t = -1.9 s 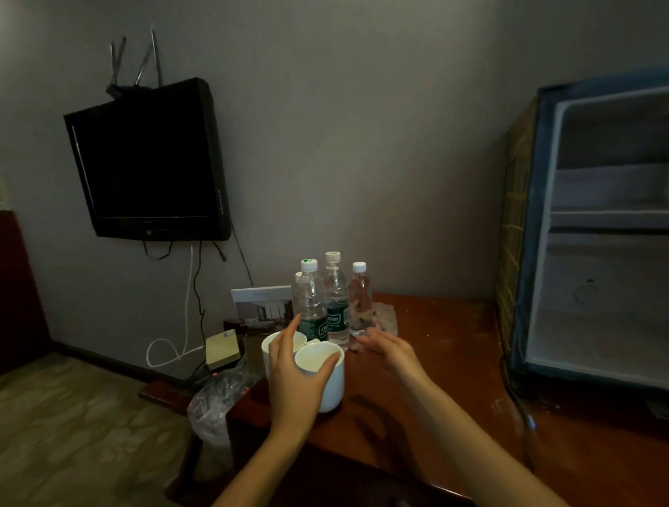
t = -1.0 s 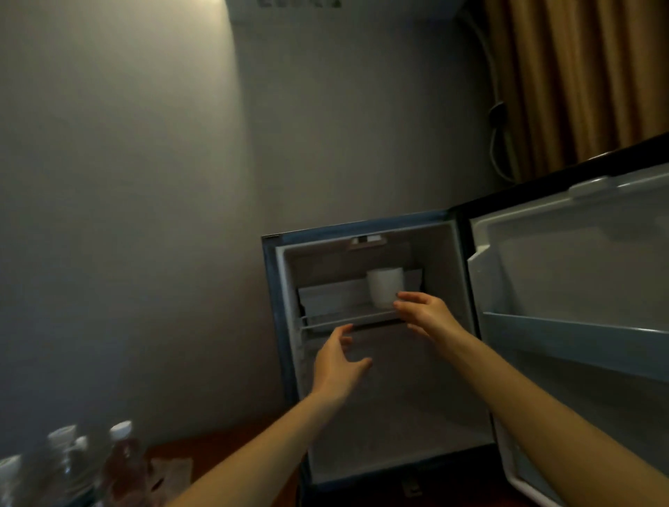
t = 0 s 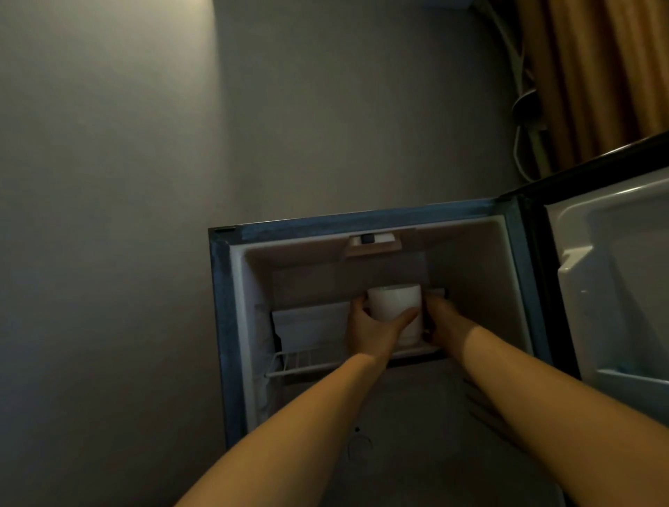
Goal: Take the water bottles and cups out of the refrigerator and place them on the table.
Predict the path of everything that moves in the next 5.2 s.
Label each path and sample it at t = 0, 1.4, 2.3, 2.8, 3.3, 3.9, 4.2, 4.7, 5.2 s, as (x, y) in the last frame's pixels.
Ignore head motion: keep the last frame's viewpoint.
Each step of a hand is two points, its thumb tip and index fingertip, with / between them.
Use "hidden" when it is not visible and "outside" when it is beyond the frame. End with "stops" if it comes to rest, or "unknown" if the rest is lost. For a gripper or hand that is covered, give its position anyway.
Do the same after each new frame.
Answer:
white ceramic mug: (395, 312) (341, 397) outside outside outside outside outside outside outside
left hand: (418, 309)/(375, 291) (347, 352)/(349, 377) unknown
right hand: (412, 293)/(398, 302) (371, 350)/(367, 372) outside outside outside outside outside outside outside

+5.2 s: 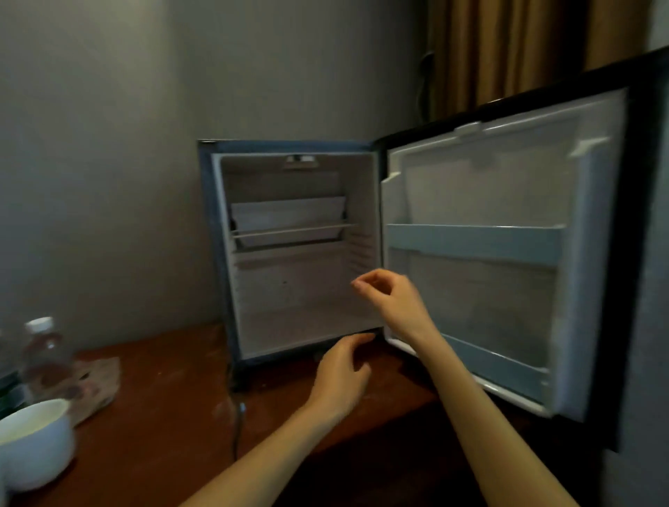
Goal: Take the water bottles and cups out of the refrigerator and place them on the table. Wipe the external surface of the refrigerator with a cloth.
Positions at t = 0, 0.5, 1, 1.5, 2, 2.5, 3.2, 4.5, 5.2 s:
mini refrigerator door: (502, 256) (502, 256) (460, 265) (344, 261) (328, 250) (317, 254) stops
gray-brown cloth: (94, 385) (94, 385) (94, 385) (94, 385) (94, 385) (94, 385) (110, 378) (226, 188) (226, 153)
left hand: (366, 363)/(372, 332) (527, 393)/(532, 370) (500, 391)/(482, 384) (276, 367)/(252, 319) (199, 376)/(199, 342) (141, 400)/(126, 376) (125, 385)/(123, 372) (199, 204)/(216, 174) (193, 183)/(179, 132)
right hand: (353, 285)/(352, 288) (598, 247)/(589, 248) (634, 272)/(643, 251) (324, 305)/(334, 282) (235, 292)/(247, 290) (180, 326)/(180, 320) (172, 361)/(166, 353) (223, 178)/(218, 162) (226, 156)/(209, 132)

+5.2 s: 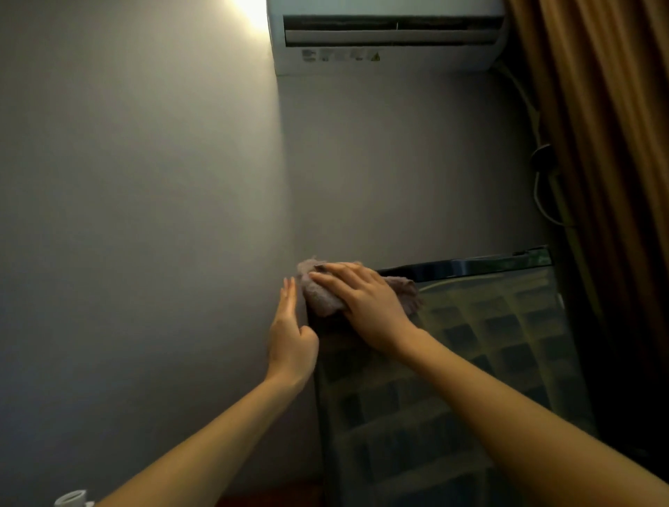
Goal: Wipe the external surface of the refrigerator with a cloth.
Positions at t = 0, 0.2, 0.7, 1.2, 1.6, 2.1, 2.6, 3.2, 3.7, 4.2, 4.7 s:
gray-brown cloth: (334, 289) (416, 274) (356, 281) (519, 268) (540, 281) (383, 293) (394, 299) (527, 286) (351, 300) (509, 282) (579, 337)
left hand: (299, 331)/(289, 276) (318, 317)/(310, 267) (311, 314)/(314, 269) (324, 313)/(322, 270) (326, 309)/(324, 271) (318, 292)/(324, 268) (319, 292)/(324, 270) (315, 297)/(326, 271) (315, 296)/(323, 274) (318, 307)/(324, 275) (325, 308)/(326, 276)
right hand: (335, 297)/(318, 273) (423, 283)/(407, 257) (343, 292)/(334, 265) (522, 282)/(513, 246) (510, 294)/(538, 266) (349, 322)/(367, 284) (408, 327)/(384, 297) (494, 303)/(521, 271) (330, 336)/(325, 298) (504, 310)/(496, 271) (566, 366)/(573, 329)

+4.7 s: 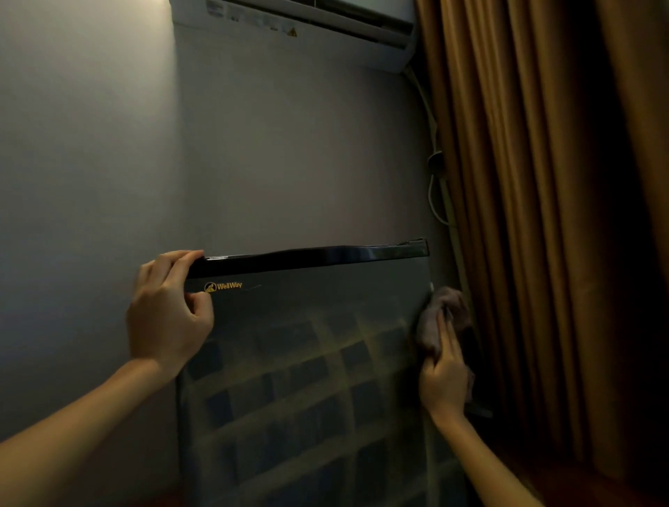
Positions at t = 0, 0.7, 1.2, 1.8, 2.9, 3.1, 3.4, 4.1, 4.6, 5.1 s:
gray-brown cloth: (442, 320) (427, 325) (294, 394) (181, 293) (186, 364) (199, 431) (248, 292) (285, 330) (339, 296) (420, 291)
left hand: (192, 293)/(199, 256) (187, 289)/(195, 247) (277, 414)/(288, 390) (107, 318)/(181, 328) (131, 323)/(174, 321) (168, 338)/(175, 315) (195, 310)/(161, 277) (201, 326)/(164, 287) (200, 328)/(182, 287) (197, 331)/(180, 289)
right hand: (432, 346)/(440, 312) (418, 359)/(419, 313) (298, 374)/(275, 336) (197, 303)/(190, 250) (199, 375)/(181, 346) (210, 440)/(183, 419) (270, 299)/(258, 269) (297, 345)/(297, 323) (349, 314)/(348, 306) (417, 313)/(428, 308)

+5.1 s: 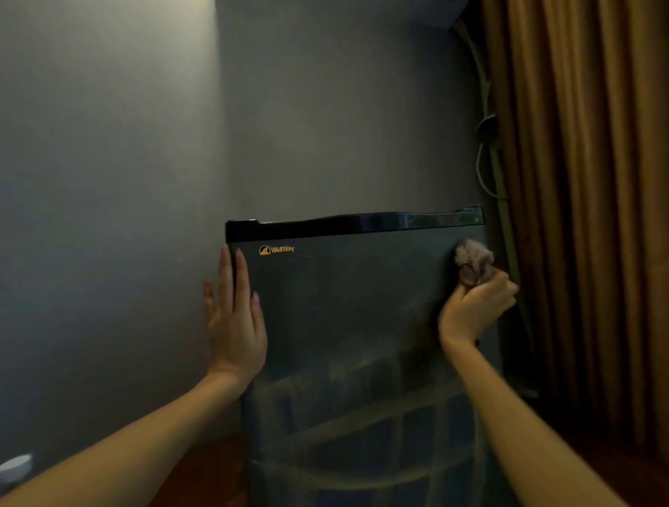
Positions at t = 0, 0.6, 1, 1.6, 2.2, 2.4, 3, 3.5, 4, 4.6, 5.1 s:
gray-brown cloth: (473, 261) (233, 323) (418, 237) (262, 249) (468, 272) (471, 291) (239, 408) (239, 305) outside (249, 296) outside
left hand: (252, 292)/(236, 252) (208, 302)/(206, 259) (239, 280)/(233, 238) (228, 276)/(228, 242) (243, 317)/(223, 279) (240, 315)/(223, 280) (213, 387)/(227, 368) (211, 369)/(232, 365) (241, 386)/(216, 353) (221, 345)/(195, 309) (245, 391)/(217, 352)
right hand: (468, 285)/(481, 279) (244, 337)/(241, 311) (431, 242)/(434, 240) (265, 271)/(272, 264) (476, 296)/(480, 288) (453, 318)/(473, 309) (249, 429)/(238, 403) (260, 320)/(253, 295) outside (270, 303)/(267, 283) outside

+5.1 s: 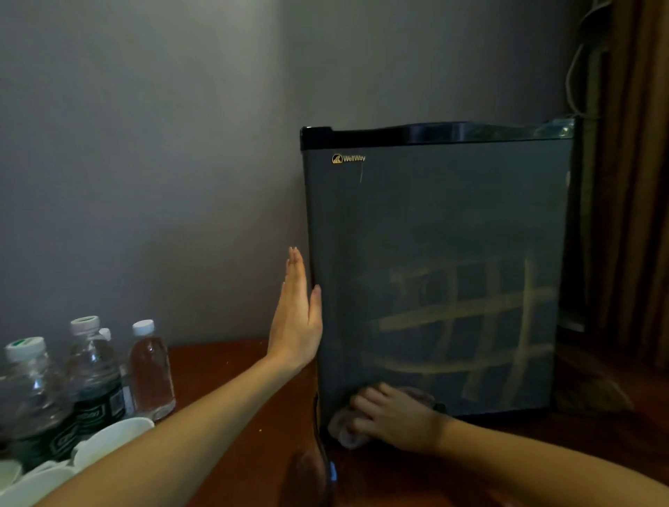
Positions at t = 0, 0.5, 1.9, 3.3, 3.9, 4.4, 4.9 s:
gray-brown cloth: (350, 426) (428, 176) (408, 270) (352, 271) (527, 285) (405, 309) (489, 322)
left hand: (319, 283)/(296, 249) (327, 237)/(316, 195) (337, 246)/(331, 209) (337, 249)/(328, 211) (332, 248)/(328, 212) (328, 267)/(321, 230) (329, 267)/(322, 231)
right hand: (367, 427)/(356, 419) (446, 198)/(448, 179) (396, 301)/(425, 282) (355, 287)/(357, 263) (517, 301)/(534, 294) (416, 326)/(415, 312) (480, 342)/(494, 332)

